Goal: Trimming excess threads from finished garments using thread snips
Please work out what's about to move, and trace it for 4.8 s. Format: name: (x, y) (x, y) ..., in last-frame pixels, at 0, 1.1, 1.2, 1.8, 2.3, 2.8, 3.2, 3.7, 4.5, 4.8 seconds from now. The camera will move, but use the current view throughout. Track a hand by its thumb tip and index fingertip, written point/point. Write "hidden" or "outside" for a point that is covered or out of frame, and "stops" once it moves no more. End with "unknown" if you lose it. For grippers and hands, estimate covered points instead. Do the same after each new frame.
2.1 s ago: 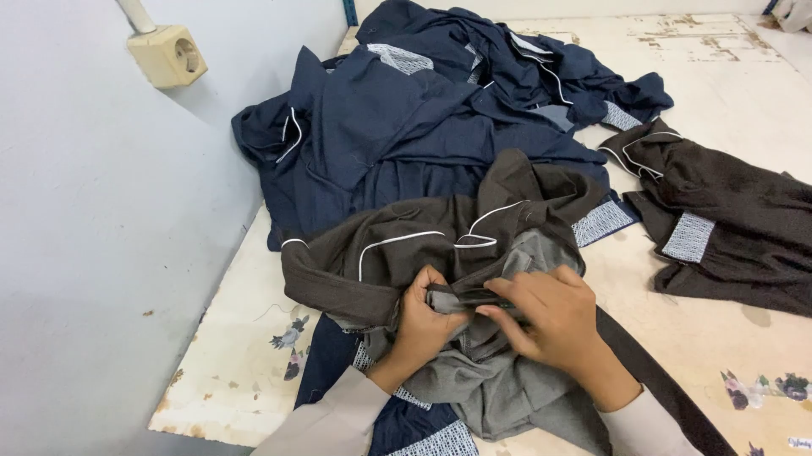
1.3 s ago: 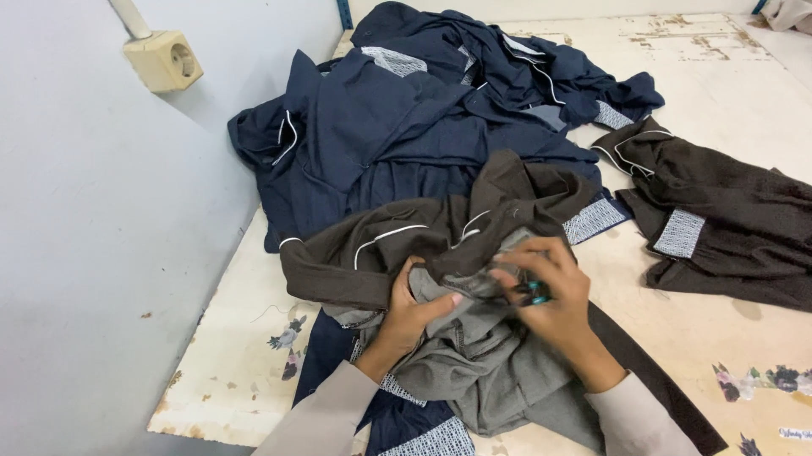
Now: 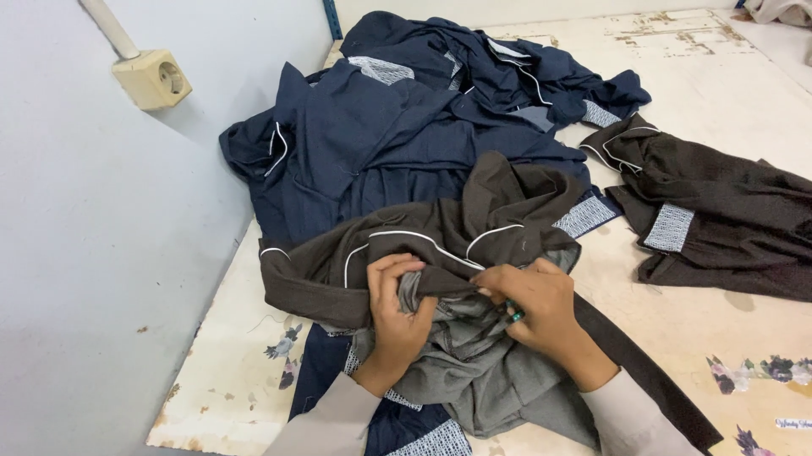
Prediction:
teal thread snips: (511, 309) (506, 304) (504, 304) (485, 298) (482, 300) (474, 308) (492, 301) (501, 300) (511, 280) (521, 287)
left hand: (429, 282)/(420, 265) (468, 312)/(441, 267) (471, 315)/(440, 265) (461, 300)/(422, 257) (461, 305)/(424, 262) (462, 309)/(427, 266) (454, 304)/(432, 271) (461, 304)/(431, 266) (453, 316)/(434, 271) (448, 316)/(431, 271)
right hand: (493, 293)/(473, 284) (471, 290)/(462, 273) (467, 283)/(468, 290) (462, 296)/(477, 294) (459, 303)/(476, 297) (451, 306)/(465, 306) (449, 316)/(456, 279) (463, 295)/(460, 290) (477, 272)/(479, 271) (479, 283)/(476, 280)

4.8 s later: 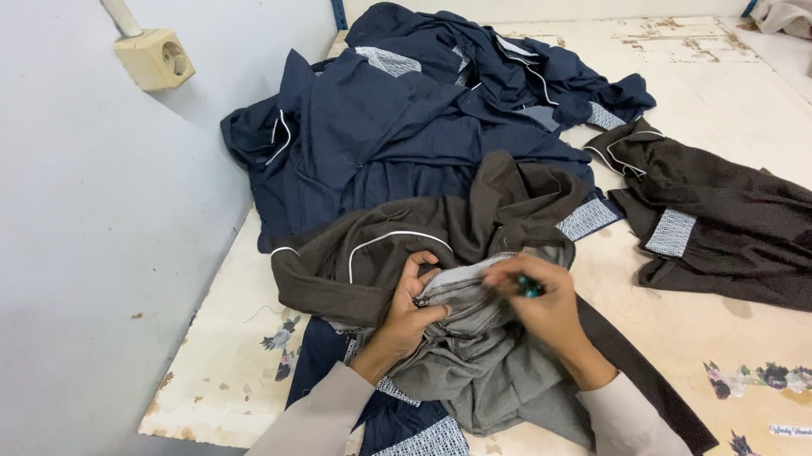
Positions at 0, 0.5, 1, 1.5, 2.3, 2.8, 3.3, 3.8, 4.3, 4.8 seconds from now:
teal thread snips: (527, 285) (548, 277) (526, 285) (521, 286) (521, 283) (533, 282) (506, 294) (515, 286) (504, 284) (499, 284)
left hand: (449, 312)/(434, 266) (455, 314)/(432, 265) (457, 305)/(430, 267) (455, 300)/(433, 272) (467, 298)/(448, 302) (469, 293)/(443, 295) (487, 307)/(451, 299) (471, 298)/(448, 286) (461, 282)/(438, 270) (469, 289)/(445, 284)
right hand: (484, 280)/(482, 277) (515, 261)/(508, 261) (476, 286)/(478, 263) (493, 277)/(487, 272) (498, 267)/(494, 277) (504, 262)/(498, 258) (487, 281)/(480, 281) (503, 274)/(491, 271) (479, 280)/(496, 268) (477, 277)/(501, 271)

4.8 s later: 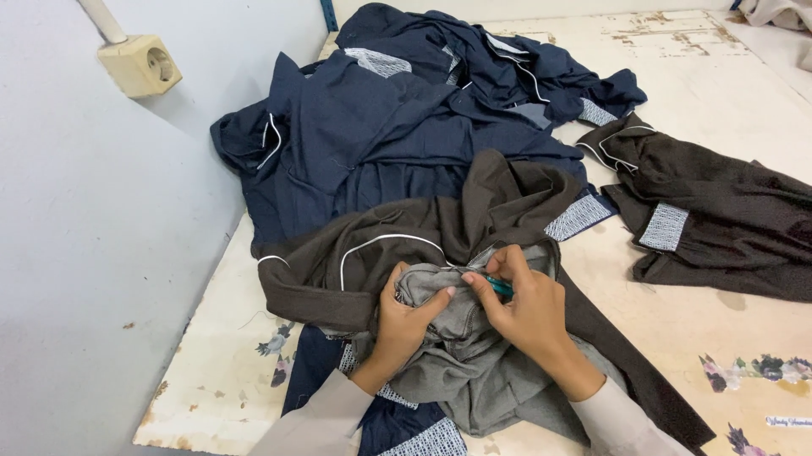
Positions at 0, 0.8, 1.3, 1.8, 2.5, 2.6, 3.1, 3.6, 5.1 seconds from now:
teal thread snips: (492, 284) (490, 287) (506, 279) (599, 240) (548, 275) (567, 258) (623, 241) (548, 267) (633, 248)
left hand: (462, 289)/(438, 285) (456, 293)/(438, 287) (459, 291)/(436, 284) (458, 288)/(433, 278) (456, 284)/(432, 274) (456, 282)/(432, 272) (447, 279)/(434, 265) (421, 303)/(390, 297) (459, 297)/(439, 259)
right hand: (470, 277)/(493, 270) (465, 280)/(488, 277) (478, 278)/(474, 266) (566, 218)/(577, 223) (541, 290)/(530, 273) (560, 267)/(547, 251) (608, 246)/(587, 238) (509, 267)/(516, 260) (612, 210)/(628, 189)

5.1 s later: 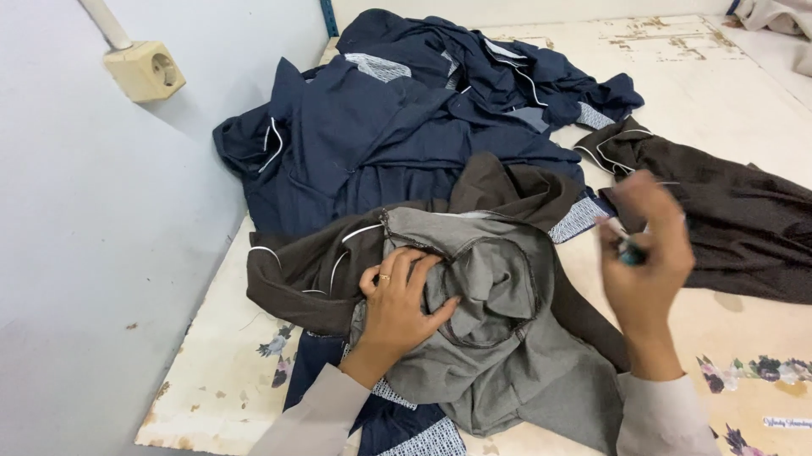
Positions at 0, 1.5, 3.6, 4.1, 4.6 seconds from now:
dark brown shirt with gray inside: (438, 289) (441, 286) (516, 312) (432, 269) (426, 253)
teal thread snips: (625, 247) (568, 267) hidden (688, 240) (640, 394)
left hand: (457, 298)/(437, 260) (479, 325)/(461, 307) (214, 256)/(221, 211) (259, 291)/(241, 250) (282, 356)/(299, 345)
right hand: (605, 210)/(620, 190) (535, 253)/(538, 248) outside (650, 224)/(634, 212) (607, 383)/(627, 384)

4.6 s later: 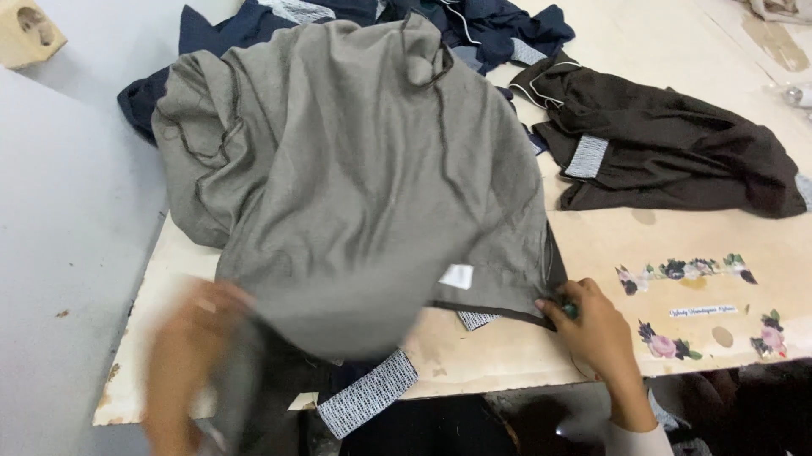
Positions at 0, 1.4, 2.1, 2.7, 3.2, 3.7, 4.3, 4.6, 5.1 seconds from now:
dark brown shirt with gray inside: (362, 203) (328, 218) (330, 216) (330, 215) (327, 216) (345, 232) (337, 239) (334, 234) (334, 228)
teal thread snips: (566, 307) (496, 329) (491, 345) (511, 355) (514, 357) (606, 429) (478, 249) (490, 244) (485, 230)
left hand: (226, 320)/(243, 307) (428, 325)/(421, 279) (443, 327)/(423, 286) (454, 338)/(431, 297) (480, 356)/(459, 313) (294, 385)/(288, 355) (435, 285)/(425, 206) (421, 305)/(395, 214) (474, 261)/(460, 244)
right hand: (538, 302)/(557, 300) (478, 334)/(484, 311) (468, 347)/(471, 329) (479, 350)/(479, 331) (476, 344)/(482, 354) (570, 426)/(587, 440) (461, 258)/(455, 241) (472, 250)/(467, 240) (467, 242)/(470, 231)

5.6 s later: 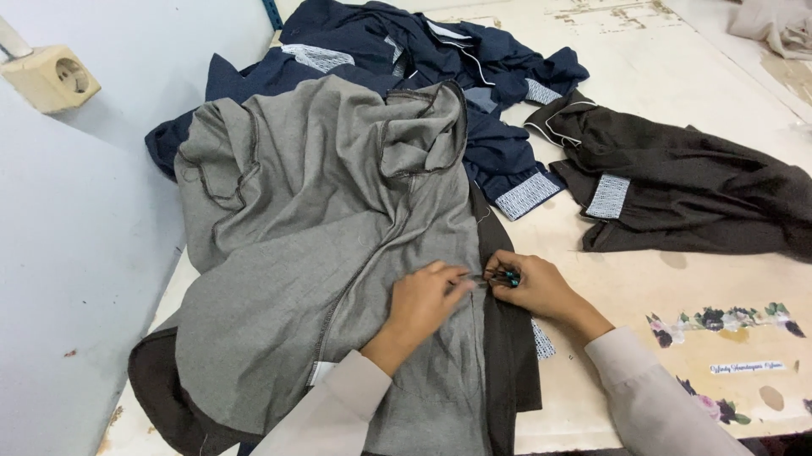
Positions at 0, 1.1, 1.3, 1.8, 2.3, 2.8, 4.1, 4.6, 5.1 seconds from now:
teal thread snips: (504, 276) (495, 291) (495, 292) (497, 284) (426, 279) (404, 283) (572, 211) (497, 228) (564, 224)
left hand: (470, 283)/(466, 277) (467, 281)/(461, 286) (467, 280)/(461, 287) (381, 274)/(382, 277) (388, 283)/(385, 287) (378, 266)/(373, 273) (378, 266)/(373, 276) (272, 236)/(252, 219) (379, 262)/(372, 244)
right hand: (492, 290)/(486, 273) (475, 291)/(490, 293) (474, 294)/(489, 295) (475, 292)/(497, 287) (406, 285)/(413, 275) (386, 285)/(398, 286) (561, 199)/(558, 191) (455, 230)/(507, 175) (569, 239)/(560, 219)

